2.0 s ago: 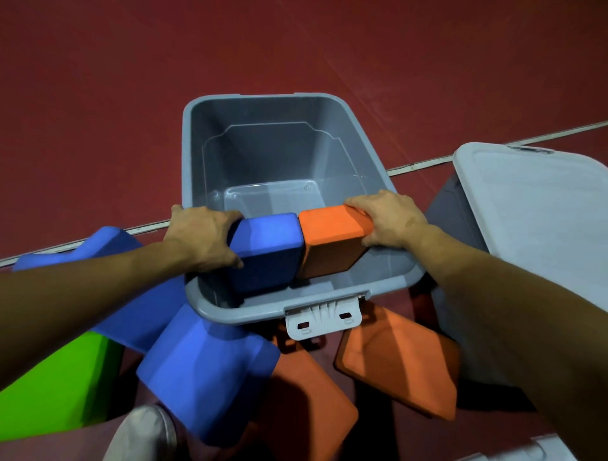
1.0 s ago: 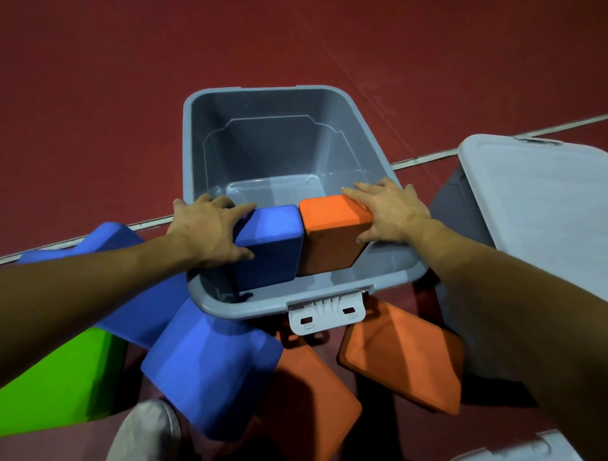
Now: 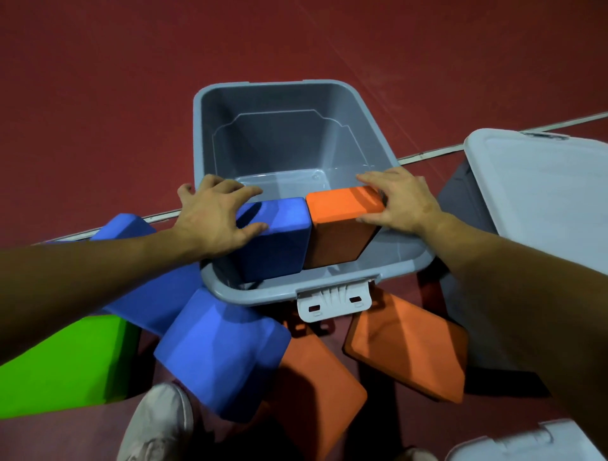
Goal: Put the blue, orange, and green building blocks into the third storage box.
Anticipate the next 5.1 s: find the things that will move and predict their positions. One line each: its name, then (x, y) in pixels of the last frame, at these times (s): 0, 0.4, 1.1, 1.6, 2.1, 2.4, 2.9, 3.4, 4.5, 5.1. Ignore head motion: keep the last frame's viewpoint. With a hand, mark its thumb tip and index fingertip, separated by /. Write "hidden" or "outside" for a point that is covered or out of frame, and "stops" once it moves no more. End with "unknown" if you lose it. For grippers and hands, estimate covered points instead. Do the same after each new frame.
blue foam block: (222, 354) (222, 354) (236, 348) (228, 342) (217, 346) (217, 347) (195, 345) (214, 368) (228, 383) (199, 135)
orange foam block: (314, 389) (314, 389) (314, 389) (314, 389) (314, 389) (294, 391) (286, 398) (319, 395) (346, 430) (460, 162)
left hand: (267, 224)/(258, 189) (268, 282)/(288, 235) (220, 436)/(247, 357) (213, 441)/(221, 333) (182, 435)/(218, 331) (179, 432)/(218, 330) (181, 402)/(189, 326) (194, 421)/(217, 339) (211, 429)/(243, 338) unknown
right hand: (356, 220)/(358, 175) (350, 262)/(360, 209) (266, 433)/(305, 352) (236, 434)/(266, 350) (309, 426)/(332, 364) (316, 431)/(357, 373) (316, 428)/(336, 389) (335, 427)/(319, 342) (332, 437)/(312, 334) (541, 86)/outside

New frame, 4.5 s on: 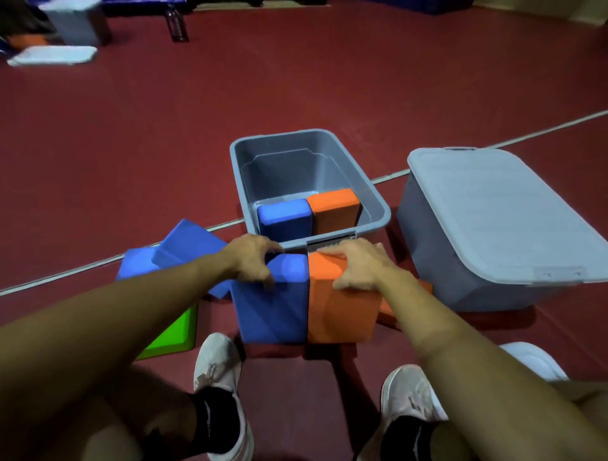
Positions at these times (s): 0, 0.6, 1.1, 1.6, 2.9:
blue foam block: (272, 299) (263, 141) (276, 129) (289, 176) (287, 189)
orange foam block: (342, 299) (351, 123) (325, 114) (319, 161) (319, 181)
left hand: (272, 287)/(281, 257) (264, 122)/(279, 74) (285, 126)/(283, 90) (288, 181)/(283, 156) (298, 201)/(291, 183)
right hand: (333, 287)/(318, 246) (348, 119)/(326, 65) (331, 126)/(317, 89) (325, 176)/(310, 153) (310, 193)/(309, 176)

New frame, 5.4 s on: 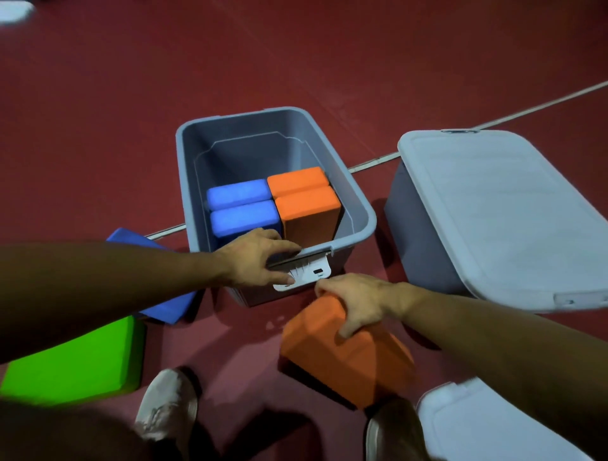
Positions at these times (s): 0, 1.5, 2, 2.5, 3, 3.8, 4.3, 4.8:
orange foam block: (344, 351) (142, 329) (120, 299) (170, 139) (274, 99) (291, 150) (290, 164) (288, 170)
blue foam block: (157, 280) (142, 262) (96, 199) (35, 100) (178, 80) (234, 153) (241, 166) (240, 173)
left hand: (295, 279)/(300, 244) (121, 257)/(108, 245) (83, 187)/(59, 174) (37, 110)/outside (170, 111)/(136, 61) (217, 166)/(207, 134) (226, 175)/(222, 151) (237, 183)/(224, 164)
right hand: (330, 327)/(323, 298) (153, 337)/(137, 295) (113, 296)/(118, 247) (162, 138)/(203, 112) (279, 115)/(300, 75) (298, 152)/(286, 125) (301, 163)/(284, 143) (278, 170)/(282, 160)

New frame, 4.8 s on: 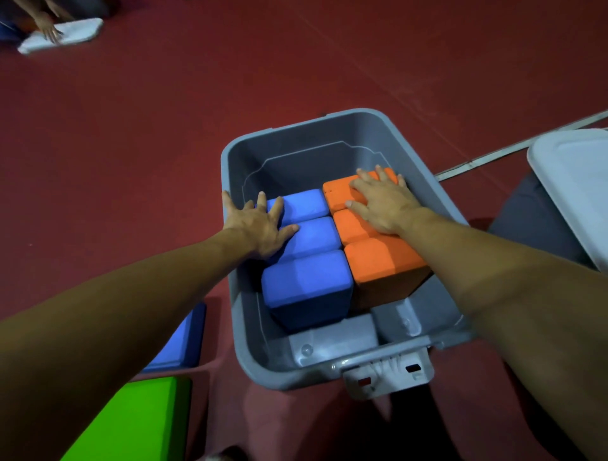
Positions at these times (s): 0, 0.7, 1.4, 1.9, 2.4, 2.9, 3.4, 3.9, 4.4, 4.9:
blue foam block: (181, 342) (181, 342) (181, 342) (181, 342) (163, 328) (164, 319) (156, 326) (111, 291) (47, 179) outside
green foam block: (134, 420) (134, 420) (134, 420) (134, 420) (134, 420) (134, 420) (130, 427) (139, 400) (128, 345) (299, 241)
left hand: (295, 222)/(279, 195) (298, 224)/(287, 197) (253, 222)/(253, 196) (117, 308)/(109, 277) (112, 353)/(90, 355) (102, 340)/(76, 340) (94, 350)/(67, 354) (50, 314)/(10, 303) outside unknown
right hand: (348, 202)/(352, 186) (348, 200)/(351, 184) (307, 201)/(311, 176) (127, 342)/(143, 295) (154, 385)/(184, 338) (153, 415)/(196, 345) (136, 420)/(168, 389) (123, 409)/(160, 360) (102, 370)/(155, 288) (322, 246)/(399, 137)

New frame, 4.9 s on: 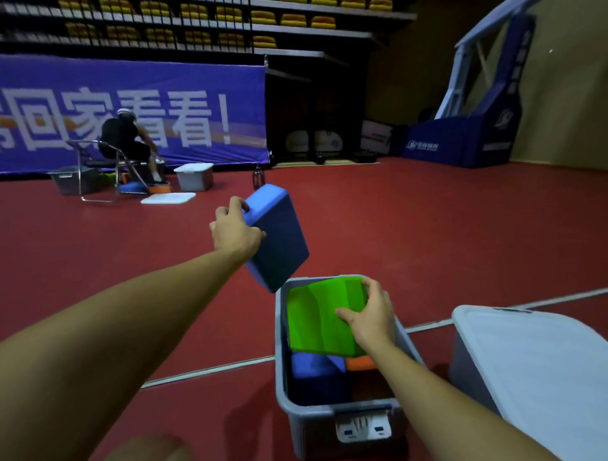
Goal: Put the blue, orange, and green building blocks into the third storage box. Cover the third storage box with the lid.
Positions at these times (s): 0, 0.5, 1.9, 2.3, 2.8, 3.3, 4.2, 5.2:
blue foam block: (275, 237) (306, 250) (310, 303) (312, 305) (312, 304) (313, 303) (317, 310) (317, 310)
green foam block: (326, 317) (361, 271) (345, 298) (348, 304) stops
left hand: (261, 232)/(248, 213) (293, 248)/(289, 230) (308, 306)/(300, 300) (314, 317)/(307, 307) (315, 327)/(309, 304) (316, 330)/(309, 303) (335, 321)/(322, 296) outside
right hand: (335, 313)/(359, 286) (367, 283)/(375, 252) (340, 308)/(331, 292) (336, 317)/(335, 301) (335, 316)/(336, 300) (335, 320)/(340, 302) (357, 312)/(366, 282) outside

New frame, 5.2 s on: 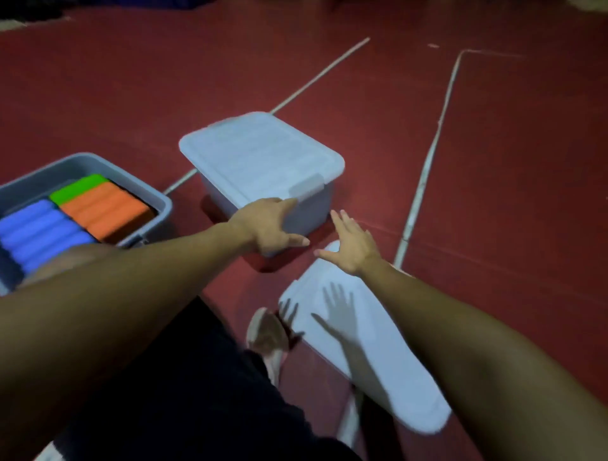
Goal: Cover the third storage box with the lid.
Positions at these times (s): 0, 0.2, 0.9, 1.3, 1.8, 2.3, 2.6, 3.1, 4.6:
light gray box lid: (366, 337) (366, 337) (398, 329) (418, 324) (453, 316) (465, 240) (347, 101) outside outside
left hand: (309, 241)/(294, 196) (323, 291)/(319, 239) (325, 321)/(331, 274) (329, 317)/(338, 271) (346, 295)/(355, 247) (339, 236)/(347, 182) (286, 181)/(289, 126) (30, 131)/(23, 110) (58, 277)/(65, 263)
right hand: (314, 250)/(336, 210) (328, 300)/(350, 264) (368, 391)/(362, 364) unknown

